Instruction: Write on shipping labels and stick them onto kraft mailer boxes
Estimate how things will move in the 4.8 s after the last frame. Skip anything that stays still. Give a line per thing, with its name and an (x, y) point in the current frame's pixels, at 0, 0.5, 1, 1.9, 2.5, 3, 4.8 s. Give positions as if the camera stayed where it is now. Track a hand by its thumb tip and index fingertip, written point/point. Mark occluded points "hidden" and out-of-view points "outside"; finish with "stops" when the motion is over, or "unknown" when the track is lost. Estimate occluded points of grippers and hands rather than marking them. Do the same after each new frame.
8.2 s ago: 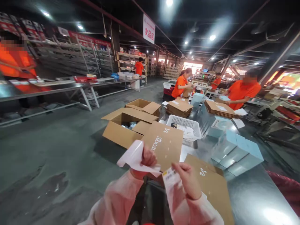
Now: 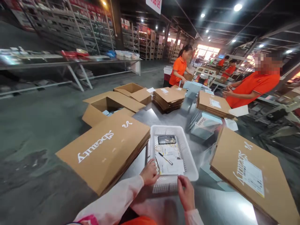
white plastic basket: (172, 156) (162, 185) stops
bunch of barcode label slips: (172, 162) (160, 183) (161, 188) (155, 175) (140, 177) hidden (143, 163)
small barcode label slip: hidden hidden hidden hidden (166, 183) (161, 174) (165, 186)
left hand: (159, 176)/(155, 180) (147, 198)/(148, 198) (161, 185)/(158, 183) (153, 169)/(150, 169) (139, 174)/(138, 171) unknown
right hand: (179, 180)/(176, 178) (165, 189)/(164, 176) (167, 174)/(166, 176) (161, 170)/(160, 172) (168, 182)/(169, 185) (162, 174)/(162, 176) (167, 177)/(167, 173)

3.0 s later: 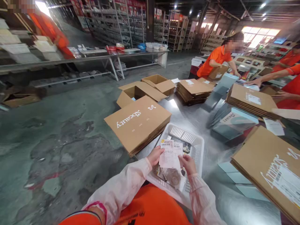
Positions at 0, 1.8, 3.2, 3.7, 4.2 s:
bunch of barcode label slips: hidden (163, 140) (179, 164) (163, 156) (168, 160)
small barcode label slip: (177, 155) (180, 165) hidden hidden hidden
right hand: (178, 154)/(177, 158) (183, 158)/(183, 156) (175, 155)/(178, 159) (184, 155)/(186, 158) (176, 157)/(178, 155)

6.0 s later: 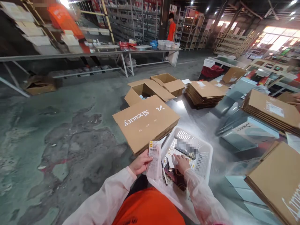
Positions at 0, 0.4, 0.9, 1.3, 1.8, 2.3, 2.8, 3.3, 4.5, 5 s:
bunch of barcode label slips: (154, 160) (154, 162) (167, 164) (157, 166) (163, 162) (176, 163) (175, 163) (179, 157) (174, 156) (174, 180)
small barcode label slip: hidden hidden hidden (176, 160) (182, 155) (193, 158) (194, 151) (195, 152) hidden hidden
left hand: (154, 158)/(156, 149) (154, 160)/(156, 155) (167, 162)/(166, 158) (156, 162)/(156, 156) (162, 159)/(164, 156) (176, 159)/(177, 157) (177, 160)/(176, 155) (177, 152)/(174, 148) (175, 150)/(175, 147) unknown
right hand: (178, 165)/(174, 155) (184, 160)/(183, 161) unknown

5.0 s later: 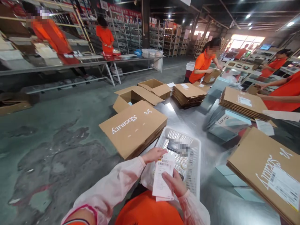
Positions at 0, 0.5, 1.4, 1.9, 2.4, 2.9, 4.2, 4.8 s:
bunch of barcode label slips: (164, 177) (153, 175) (146, 166) (155, 164) (151, 159) (152, 160) (155, 179) (153, 178)
small barcode label slip: hidden hidden (175, 165) (169, 168) (168, 166) (168, 166) hidden hidden
right hand: (164, 172)/(163, 166) (167, 160)/(161, 164) (178, 157)/(177, 153) (171, 159)/(170, 159) (172, 157)/(172, 159) (173, 157)/(173, 161) (171, 172)/(173, 173) (175, 164)/(177, 166)

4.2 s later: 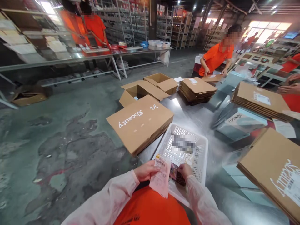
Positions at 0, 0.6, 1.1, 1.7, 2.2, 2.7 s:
bunch of barcode label slips: (161, 176) (159, 175) (161, 180) (155, 165) (151, 162) (157, 157)
left hand: (161, 171)/(165, 169) (161, 168)/(163, 163) (160, 174)/(164, 168) (156, 159)/(158, 155) (152, 157)/(154, 152) (157, 153)/(159, 149)
right hand: (176, 169)/(179, 170) (181, 162)/(183, 164) (180, 159)/(181, 160) (176, 161)/(178, 162) (177, 157)/(180, 162) (178, 152)/(178, 157)

